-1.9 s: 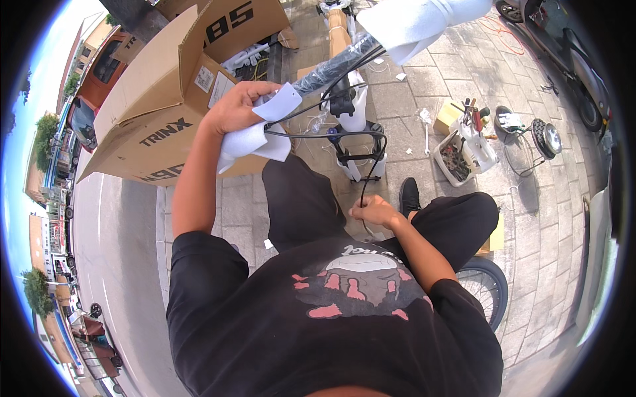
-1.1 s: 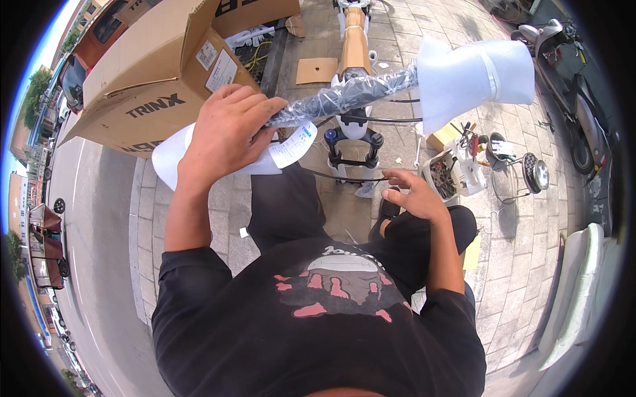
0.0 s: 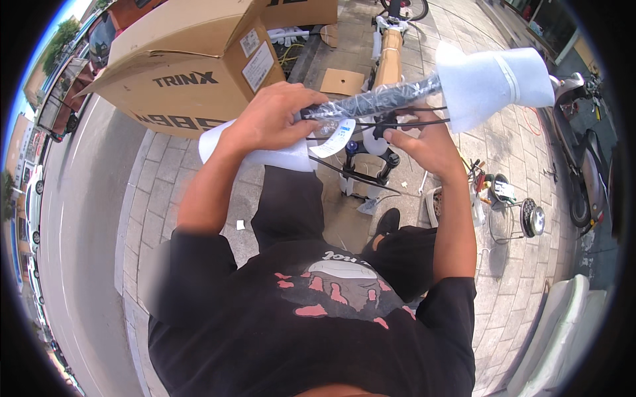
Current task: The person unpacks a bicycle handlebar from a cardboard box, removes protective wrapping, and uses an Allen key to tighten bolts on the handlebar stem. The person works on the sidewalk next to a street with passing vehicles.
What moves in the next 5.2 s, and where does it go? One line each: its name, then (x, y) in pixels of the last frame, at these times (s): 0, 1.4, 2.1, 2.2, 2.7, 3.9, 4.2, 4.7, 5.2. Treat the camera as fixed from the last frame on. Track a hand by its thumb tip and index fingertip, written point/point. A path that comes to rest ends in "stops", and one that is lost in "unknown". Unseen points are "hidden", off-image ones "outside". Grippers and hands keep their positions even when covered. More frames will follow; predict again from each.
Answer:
black bicycle handlebar: (372, 101) (370, 159) (376, 183) (377, 190) (380, 188) (359, 173) (365, 179) (366, 180) (355, 184)
white foam sleeve: (248, 149) (272, 205) (268, 199) (265, 189) (276, 175) (283, 140) (287, 144) (288, 155) (147, 72)
white foam sleeve: (491, 82) (484, 109) (486, 165) (477, 189) (462, 199) (449, 216) (451, 215) (448, 215) (450, 223)
clear plastic wrap: (374, 101) (370, 159) (376, 184) (379, 190) (383, 189) (358, 170) (360, 175) (359, 178) (340, 178)
left hand: (318, 125)/(329, 102) (326, 188)/(330, 168) (333, 202)/(339, 183) (335, 199)/(341, 183) (344, 192)/(351, 177) (255, 152)/(257, 146) (275, 151)/(276, 150) (271, 162)/(277, 165) (97, 85)/(98, 65)
right hand: (390, 135)/(397, 104) (402, 150)/(398, 125) (406, 189)/(404, 188) (409, 204)/(406, 202) (413, 213)/(417, 200) (365, 188)/(382, 167) (363, 188)/(381, 171) (361, 190)/(380, 178) (365, 201)/(384, 174)

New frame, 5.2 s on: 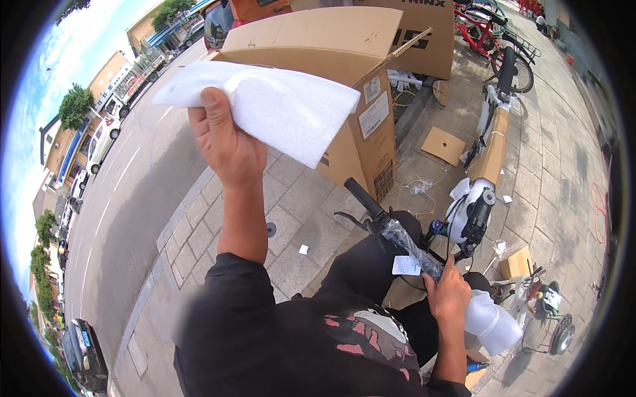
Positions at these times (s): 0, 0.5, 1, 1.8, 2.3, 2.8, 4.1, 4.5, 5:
black bicycle handlebar: (424, 260) (421, 256) (427, 260) (431, 265) (431, 265) (431, 265) (431, 265) (431, 265) (444, 272)
white foam sleeve: (266, 104) (284, 45) hidden hidden hidden hidden hidden hidden hidden
white foam sleeve: (491, 323) (490, 320) (489, 322) (485, 319) (485, 319) (485, 319) (491, 315) (497, 317) (552, 300)
clear plastic wrap: (412, 249) (410, 246) (418, 252) (429, 260) (429, 260) (429, 260) (429, 260) (429, 260) (449, 276)
left hand: (211, 99)/(213, 76) (276, 18)/(266, 26) (225, 8)/(233, 10) (230, 16)/(248, 10) unknown
right hand: (427, 278)/(453, 258) (425, 274)/(450, 256) (435, 280)/(450, 261) (289, 262)/(291, 255) (274, 285)/(278, 271) (355, 305)/(365, 303) (431, 308)/(437, 305) (469, 339)/(468, 338) (503, 320)/(502, 313)

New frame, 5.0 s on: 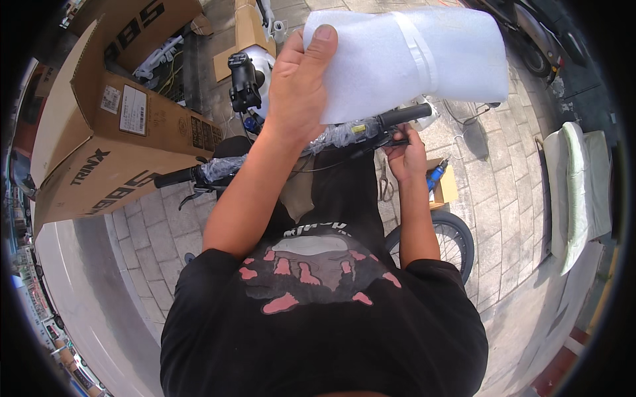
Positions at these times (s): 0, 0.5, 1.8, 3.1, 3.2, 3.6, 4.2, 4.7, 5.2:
black bicycle handlebar: (303, 147) (299, 148) (293, 150) (286, 150) (288, 149) (292, 153) (286, 153) stops
clear plastic wrap: (303, 147) (297, 149) (283, 153) (296, 148) (299, 147) (313, 148) (319, 145) (311, 147) (328, 143)
right hand: (408, 125)/(401, 122) (414, 128)/(407, 128) (317, 173)/(326, 180) (261, 167)/(264, 150) (265, 166)/(268, 150) (315, 160)/(311, 141) (270, 171)/(271, 151) (274, 170)/(275, 150) (276, 166)/(284, 147)

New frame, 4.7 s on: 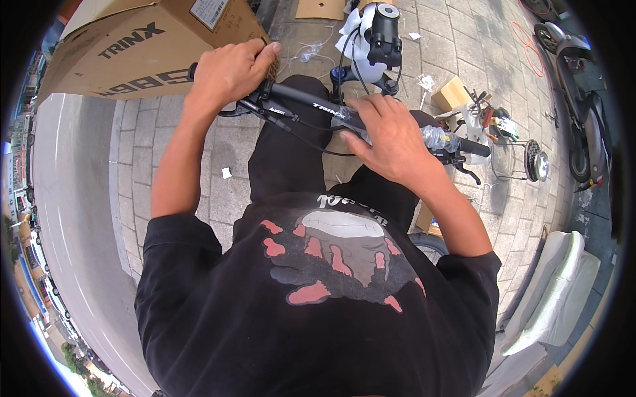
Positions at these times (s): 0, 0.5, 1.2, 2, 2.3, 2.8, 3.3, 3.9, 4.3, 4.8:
black bicycle handlebar: (358, 119) (358, 118) (355, 119) (363, 124) (370, 102) (382, 75) (374, 105) (371, 128) stops
clear plastic wrap: (397, 130) (405, 132) (406, 133) (427, 141) (450, 124) (460, 96) (447, 125) (426, 135) stops
left hand: (277, 47)/(256, 61) (276, 48)/(256, 58) (276, 52)/(257, 63) (274, 55)/(256, 67) (237, 20)/(219, 42) (242, 11)/(231, 23) (260, 42)/(248, 51) (279, 45)/(274, 36) (413, 58)/(397, 31) (376, 58)/(373, 63)
right hand: (350, 131)/(362, 113) (345, 127)/(362, 113) (378, 136)/(388, 121) (391, 142)/(403, 132) (401, 126)/(425, 115) (411, 99)/(436, 92) (401, 129)/(421, 119) (384, 180)/(390, 186) (415, 181)/(409, 192) (400, 115)/(402, 116)

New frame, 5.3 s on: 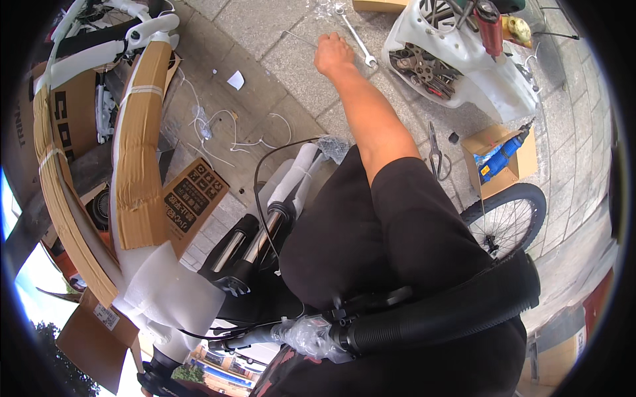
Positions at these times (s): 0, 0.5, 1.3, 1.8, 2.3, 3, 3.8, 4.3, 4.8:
silver Allen key: (306, 42) (340, 67) hidden hidden outside outside outside outside outside
left hand: outside (183, 395)/(173, 382) outside outside (282, 390)/(311, 389) outside outside outside outside
right hand: (324, 54)/(326, 42) (342, 90)/(344, 83) (373, 113)/(378, 108) (460, 182)/(457, 184) (306, 392)/outside outside outside outside outside

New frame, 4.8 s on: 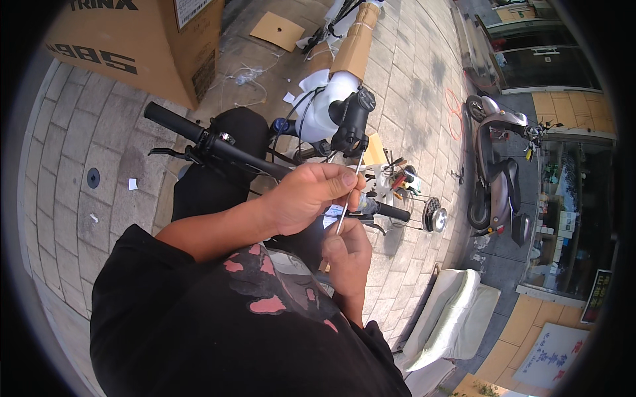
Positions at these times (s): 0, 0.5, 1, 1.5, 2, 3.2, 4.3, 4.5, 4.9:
left hand: (351, 176)/(363, 188) (353, 175)/(366, 187) (355, 182)/(368, 197) (359, 178)/(371, 195) (358, 176)/(368, 195) (359, 190)/(368, 205) (356, 192)/(360, 211) (355, 189)/(362, 203) (353, 189)/(366, 200)
right hand: (333, 235)/(329, 245) (334, 241)/(339, 270) (355, 245)/(329, 265) (325, 239)/(334, 255) (325, 237)/(330, 258) (333, 243)/(341, 265) (323, 236)/(328, 218) (318, 239)/(321, 229) (335, 243)/(332, 270)

